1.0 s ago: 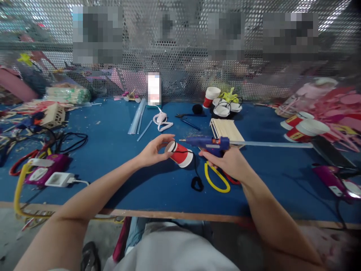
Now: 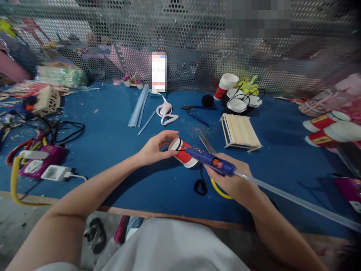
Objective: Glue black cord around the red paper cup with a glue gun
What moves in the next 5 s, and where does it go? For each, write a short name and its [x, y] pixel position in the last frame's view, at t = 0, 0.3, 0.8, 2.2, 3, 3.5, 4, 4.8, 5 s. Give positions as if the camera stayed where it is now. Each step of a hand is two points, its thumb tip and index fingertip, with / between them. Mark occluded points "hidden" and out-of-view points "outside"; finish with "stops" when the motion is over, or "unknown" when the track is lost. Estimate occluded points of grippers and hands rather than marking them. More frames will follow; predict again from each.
blue hot glue gun: [214, 162] [214, 164] [214, 164] [218, 160] [219, 158] [219, 158] [217, 161] [217, 156] [216, 154]
left hand: [177, 153]/[180, 134] [177, 154]/[180, 134] [176, 155]/[179, 134] [173, 160]/[181, 139] stops
right hand: [207, 165]/[208, 166] [207, 165]/[207, 166] [208, 166]/[208, 168] [214, 164]/[207, 167] [212, 166]/[207, 164] [218, 163]/[206, 164] [211, 164]/[208, 168] [215, 164]/[207, 162] [213, 162]/[204, 162]

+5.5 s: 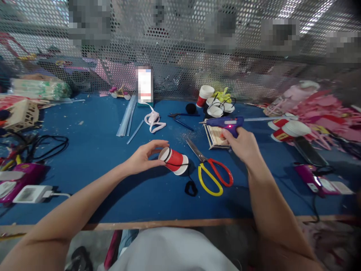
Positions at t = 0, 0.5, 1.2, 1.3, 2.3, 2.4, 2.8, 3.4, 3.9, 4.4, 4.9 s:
red paper cup: [174, 161] [174, 160] [174, 162] [174, 162] [177, 166] [177, 166] [176, 166] [175, 167] stops
blue hot glue gun: [227, 123] [216, 128] [224, 133] stops
left hand: [164, 164]/[168, 144] [165, 163]/[168, 143] [166, 165]/[171, 143] [167, 166]/[171, 144] [168, 169]/[173, 149] [168, 170]/[173, 150] [168, 170]/[174, 150] [177, 170]/[174, 151] [176, 176]/[178, 154] [175, 169]/[178, 155] [170, 162]/[175, 149]
right hand: [221, 132]/[225, 136] [210, 138]/[213, 137] [177, 158]/[181, 163] [176, 158]/[181, 164] [178, 153]/[178, 157] [178, 153]/[178, 157] [178, 152]/[177, 156] [177, 154]/[177, 158] [179, 156]/[179, 160] stops

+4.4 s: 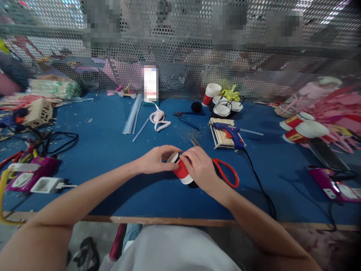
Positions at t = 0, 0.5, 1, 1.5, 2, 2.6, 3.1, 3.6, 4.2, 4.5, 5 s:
red paper cup: [181, 169] [180, 168] [180, 167] [181, 167] [184, 164] [184, 166] [181, 145] [178, 139] [183, 149] stops
blue hot glue gun: [231, 132] [231, 132] [231, 132] [231, 132] [231, 132] [231, 132] [231, 132] [231, 132] [232, 128] [233, 126] [210, 153]
black cord: [193, 184] [192, 184] [192, 184] [192, 184] [193, 180] [193, 180] [192, 155] [185, 174] stops
left hand: [179, 167]/[182, 154] [174, 161]/[179, 147] [170, 164]/[175, 150] [181, 170]/[180, 156] [184, 168]/[183, 151] [180, 163]/[183, 151] [174, 147]/[176, 134] [171, 141]/[172, 127] [176, 153]/[181, 138] stops
right hand: [183, 156]/[182, 160] [183, 155]/[182, 159] [182, 154]/[182, 159] [184, 154]/[183, 157] [187, 153]/[186, 156] [187, 154]/[186, 157] [200, 163]/[203, 168] [211, 156]/[207, 156] unknown

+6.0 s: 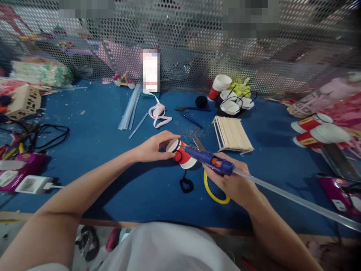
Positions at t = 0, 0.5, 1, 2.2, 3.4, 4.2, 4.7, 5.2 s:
blue hot glue gun: [212, 161] [213, 161] [210, 165] [217, 157] [216, 156] [241, 124] [235, 127] [240, 132]
right hand: [206, 167]/[206, 168] [206, 167]/[208, 168] [206, 169]/[208, 169] [210, 164]/[211, 166] [210, 165]/[206, 162] [238, 128]/[244, 133] [228, 131]/[234, 129] [184, 155]/[187, 160]

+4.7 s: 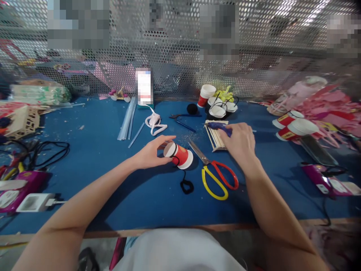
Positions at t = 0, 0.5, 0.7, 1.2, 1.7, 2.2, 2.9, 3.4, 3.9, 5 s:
red paper cup: [179, 155] [177, 155] [178, 157] [182, 162] [182, 163] [182, 164] [181, 166] [181, 166] [181, 165] [179, 160]
left hand: [171, 159]/[176, 137] [172, 160]/[177, 138] [173, 162]/[179, 141] [175, 167]/[183, 145] [175, 166]/[183, 145] [175, 167]/[184, 146] [179, 169]/[180, 152] [179, 170]/[182, 152] [176, 165]/[182, 148] [175, 162]/[180, 144]
right hand: [218, 132]/[223, 131] [181, 158]/[185, 161] [183, 156]/[187, 160] [185, 151]/[187, 156] [186, 152]/[189, 157] [184, 151]/[187, 156] [183, 153]/[186, 158] [183, 153]/[186, 157] [185, 152]/[186, 156] [181, 159]/[186, 163]

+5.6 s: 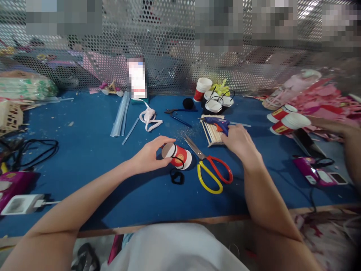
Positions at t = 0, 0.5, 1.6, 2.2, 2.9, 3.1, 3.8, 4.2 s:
blue hot glue gun: [219, 124] [224, 117] [202, 156] [200, 159] [203, 156] [204, 156] [203, 156] [200, 159]
left hand: [170, 158]/[176, 141] [169, 157]/[175, 140] [169, 153]/[170, 135] stops
right hand: [223, 133]/[226, 131] [220, 130]/[224, 125] [198, 163]/[198, 163] stops

